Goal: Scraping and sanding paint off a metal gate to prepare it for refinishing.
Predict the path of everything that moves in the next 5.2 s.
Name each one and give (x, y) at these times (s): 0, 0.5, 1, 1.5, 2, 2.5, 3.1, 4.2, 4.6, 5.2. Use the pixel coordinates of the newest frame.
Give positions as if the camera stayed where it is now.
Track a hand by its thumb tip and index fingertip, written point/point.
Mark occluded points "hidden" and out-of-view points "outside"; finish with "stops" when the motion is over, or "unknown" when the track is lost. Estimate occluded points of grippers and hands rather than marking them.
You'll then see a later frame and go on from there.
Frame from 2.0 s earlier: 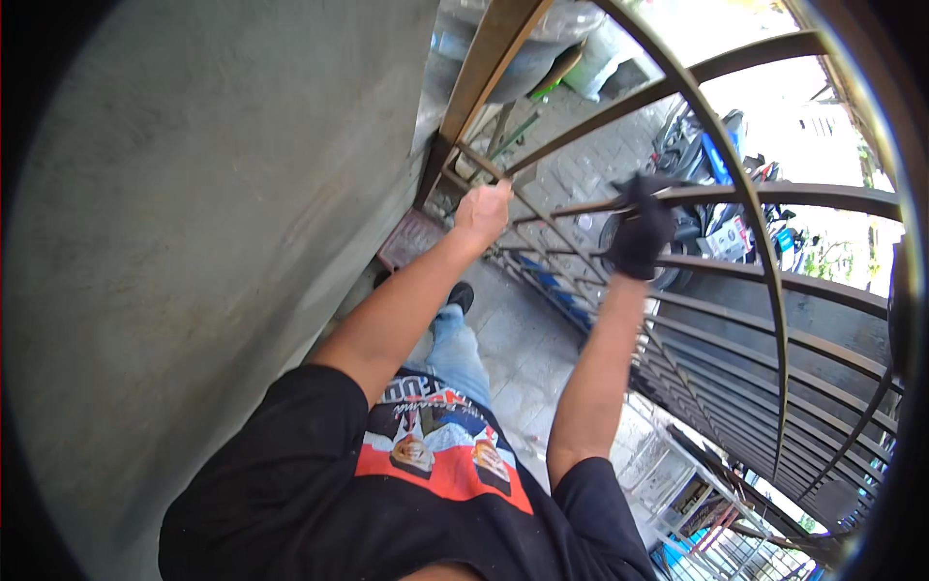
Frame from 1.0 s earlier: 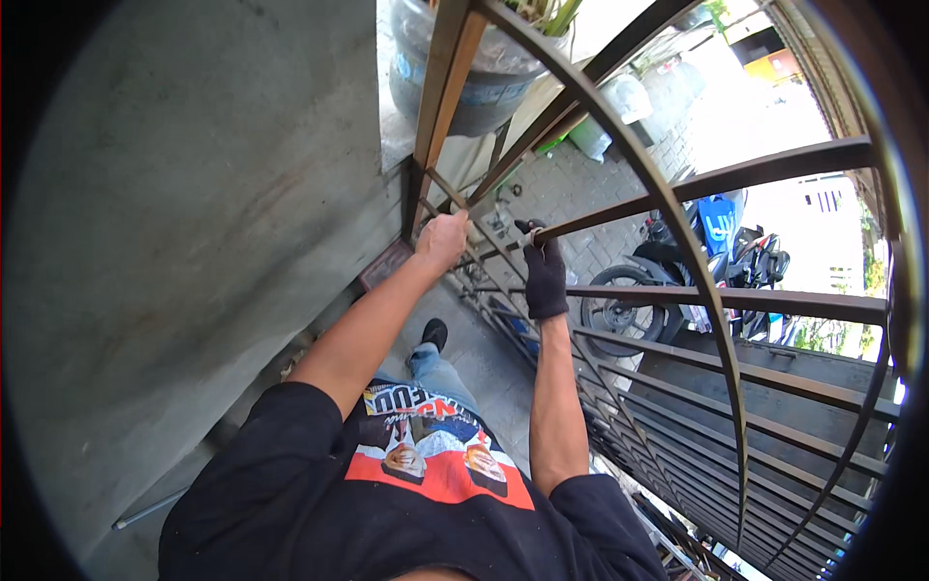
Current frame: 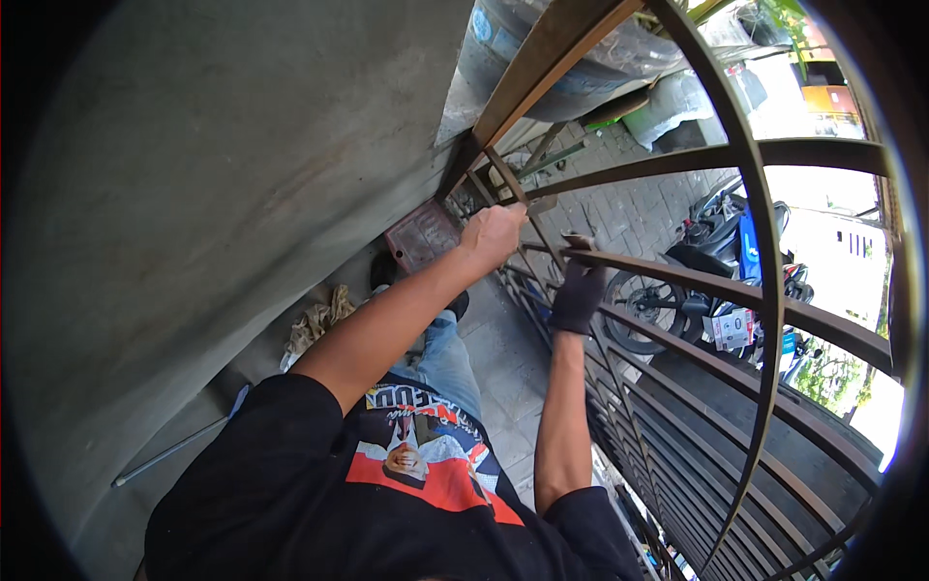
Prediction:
metal paint scraper with wooden handle: (537, 206) (526, 202) (532, 195) (457, 207) (407, 228) (410, 233) (395, 221) (397, 243) (399, 236) (393, 220)
folded piece of sandpaper: (579, 244) (598, 240) (571, 240) (543, 217) (534, 207) (528, 199) (521, 222) (464, 172) (483, 194) (515, 218)
left hand: (524, 220)/(511, 220) (515, 215)/(502, 215) (524, 214)/(510, 215) (448, 223)/(436, 227) (403, 242)/(401, 249) (408, 246)/(404, 256) (392, 232)/(391, 242) (396, 256)/(395, 264) (397, 247)/(397, 254) (393, 232)/(395, 238)
right hand: (575, 257)/(579, 244) (600, 257)/(600, 239) (564, 263)/(572, 240) (548, 260)/(557, 224) (519, 204)/(521, 199) (526, 212)/(526, 207) (520, 251)/(526, 224) (477, 187)/(477, 160) (495, 218)/(496, 192) (518, 235)/(527, 210)

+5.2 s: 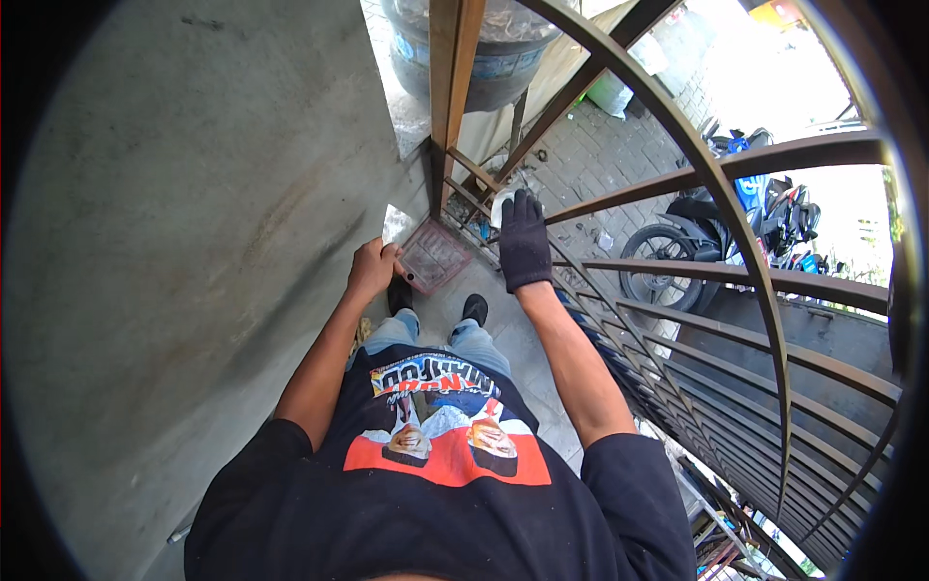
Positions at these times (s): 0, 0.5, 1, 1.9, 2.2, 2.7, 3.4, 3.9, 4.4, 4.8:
metal paint scraper with wooden handle: (393, 234) (385, 242) (391, 235) (433, 226) (398, 240) (389, 238) (402, 231) (394, 234) (409, 227) (457, 220)
folded piece of sandpaper: (502, 208) (457, 189) (502, 229) (493, 193) (498, 215) (487, 212) (533, 237) (541, 254) (536, 235) (538, 237)
left hand: (395, 244)/(398, 251) (385, 252)/(388, 259) (392, 246)/(395, 254) (435, 234)/(433, 247) (398, 248)/(402, 258) (391, 244)/(395, 255) (401, 240)/(403, 251) (393, 243)/(395, 255) (409, 236)/(410, 247) (453, 232)/(450, 245)
right hand: (510, 224)/(511, 198) (466, 194)/(461, 176) (512, 239)/(516, 215) (503, 215)/(507, 187) (510, 228)/(515, 205) (508, 226)/(511, 201) (547, 255)/(556, 229) (554, 266)/(560, 242) (547, 248)/(558, 229) (547, 256)/(557, 230)

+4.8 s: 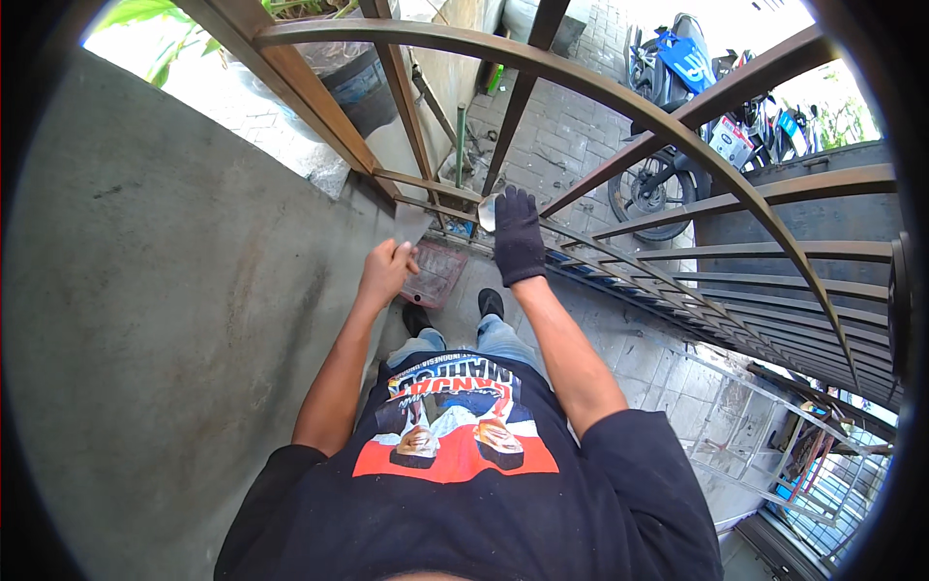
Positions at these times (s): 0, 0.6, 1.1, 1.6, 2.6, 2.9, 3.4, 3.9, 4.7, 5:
metal paint scraper with wooden handle: (406, 232) (445, 210) (475, 234) (475, 229) (476, 200) (481, 203) (455, 188) (467, 194) (468, 197) (456, 197)
folded piece of sandpaper: (488, 212) (528, 244) (565, 267) (496, 240) hidden hidden hidden hidden hidden hidden
left hand: (407, 244)/(411, 257) (442, 218)/(437, 232) (469, 242)/(471, 256) (479, 232)/(500, 229) (487, 219)/(475, 198) (491, 222)/(478, 204) (464, 203)/(451, 187) (472, 209)/(462, 193) (470, 212)/(459, 192) (460, 214)/(450, 196)
right hand: (506, 225)/(502, 197) (545, 258)/(538, 235) (569, 282)/(569, 271) (486, 261)/(492, 220) (508, 228)/(489, 204) (513, 234)/(493, 210) (484, 214)/(468, 196) (494, 220)/(481, 200) (491, 222)/(474, 201) (479, 219)/(464, 203)

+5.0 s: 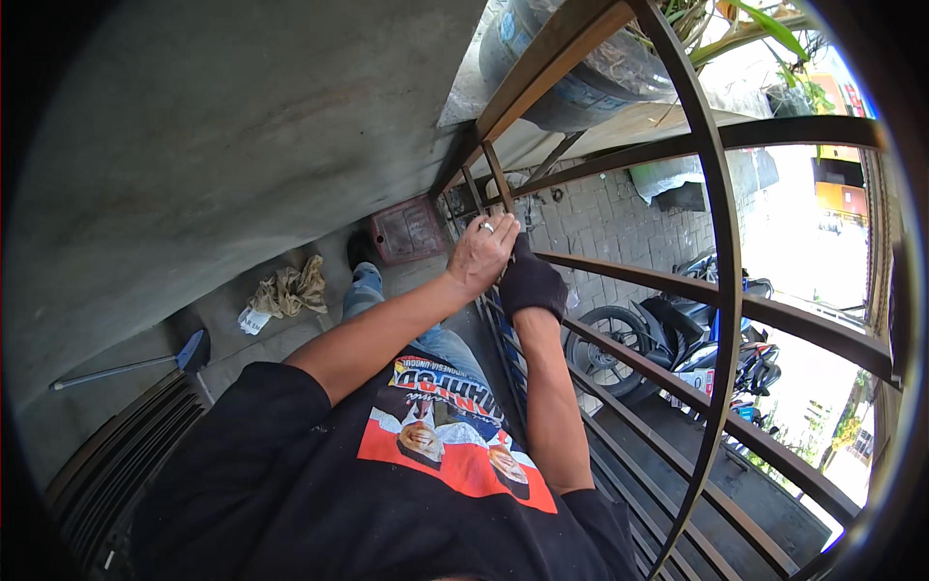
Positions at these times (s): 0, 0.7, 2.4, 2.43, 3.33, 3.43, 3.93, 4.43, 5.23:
metal paint scraper with wooden handle: (518, 228) (509, 311) (417, 217) (412, 213) (454, 212) (468, 213) (442, 207) (446, 226) (450, 220)
folded piece of sandpaper: hidden hidden hidden hidden (608, 270) (643, 264) (612, 253) (564, 260) (557, 255)
left hand: (506, 242)/(515, 222) (497, 288)/(511, 248) (412, 202)/(432, 207) (408, 200)/(428, 205) (450, 219)/(456, 225) (465, 222)/(471, 228) (441, 225)/(446, 231) (441, 239)/(437, 248) (445, 238)/(449, 238)
right hand: (514, 263)/(517, 238) (514, 301)/(511, 296) (499, 232)/(505, 191) (497, 217)/(502, 176) (594, 288)/(611, 265) (607, 278)/(633, 259) (584, 239)/(611, 245) (547, 247)/(558, 256) (544, 241)/(556, 247)

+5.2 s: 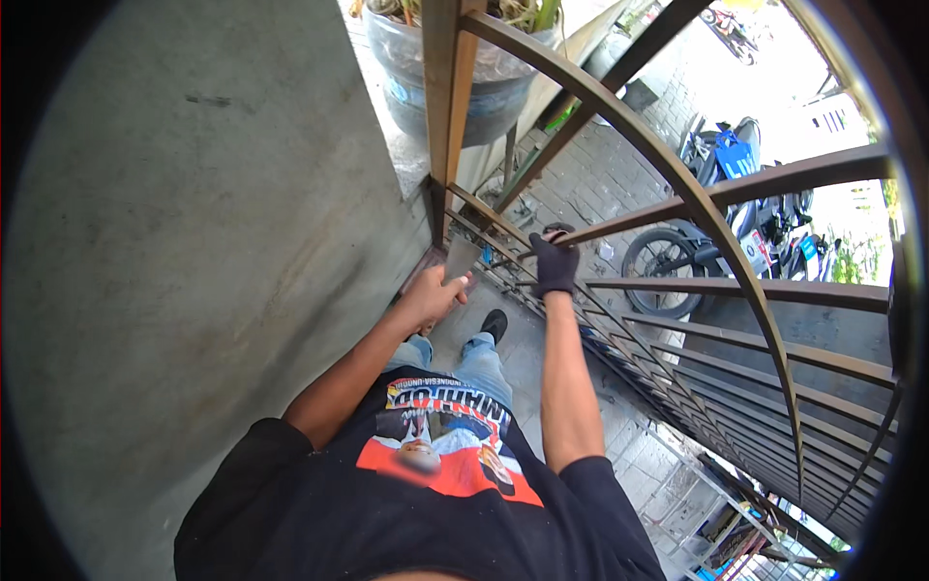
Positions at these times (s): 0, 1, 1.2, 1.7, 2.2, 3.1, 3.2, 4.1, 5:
metal paint scraper with wooden handle: (457, 267) (419, 270) (442, 268) (442, 260) (458, 266) (459, 254) (463, 253) (438, 261) (462, 244)
folded piece of sandpaper: (556, 235) (648, 192) (572, 235) (608, 193) (628, 174) (571, 218) (569, 222) (570, 211) (598, 176)
left hand: (463, 284)/(467, 281) (428, 289)/(435, 289) (446, 281)/(450, 281) (457, 273)/(460, 275) (468, 277)/(469, 281) (468, 264)/(471, 270) (470, 264)/(472, 268) (451, 268)/(457, 271) (473, 257)/(475, 256)
right hand: (538, 232)/(551, 229) (594, 189)/(619, 191) (548, 222)/(568, 224) (568, 203)/(593, 197) (593, 183)/(616, 177) (560, 195)/(584, 196) (551, 211)/(571, 211) (538, 222)/(558, 221) (570, 200)/(598, 190)

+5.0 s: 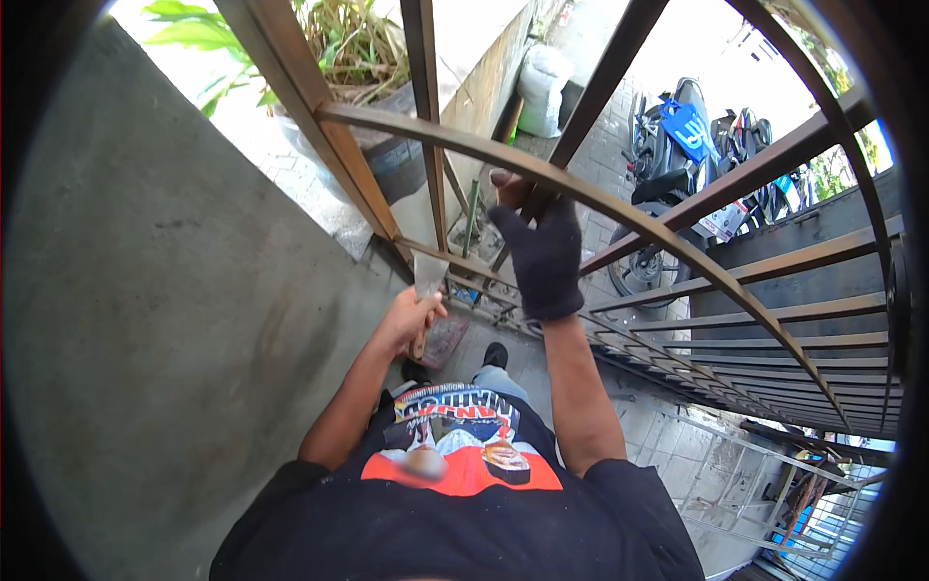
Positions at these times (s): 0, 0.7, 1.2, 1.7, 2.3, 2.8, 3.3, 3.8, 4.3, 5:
metal paint scraper with wooden handle: (427, 285) (481, 278) (495, 289) (454, 272) (487, 279) (487, 280) (451, 261) (456, 262) (482, 276) (456, 260)
folded piece of sandpaper: (514, 189) (533, 273) (541, 283) stops
left hand: (438, 294)/(442, 293) (467, 298)/(470, 270) (474, 309)/(481, 285) (454, 291)/(456, 282) (468, 294)/(469, 287) (472, 293)/(474, 289) (457, 283)/(456, 276) (458, 284)/(458, 278) (467, 289)/(467, 283) (455, 283)/(455, 278)
right hand: (495, 219)/(517, 201) (538, 293)/(540, 277) (544, 299)/(547, 287) (544, 299)/(546, 286) (542, 297)/(542, 278) stops

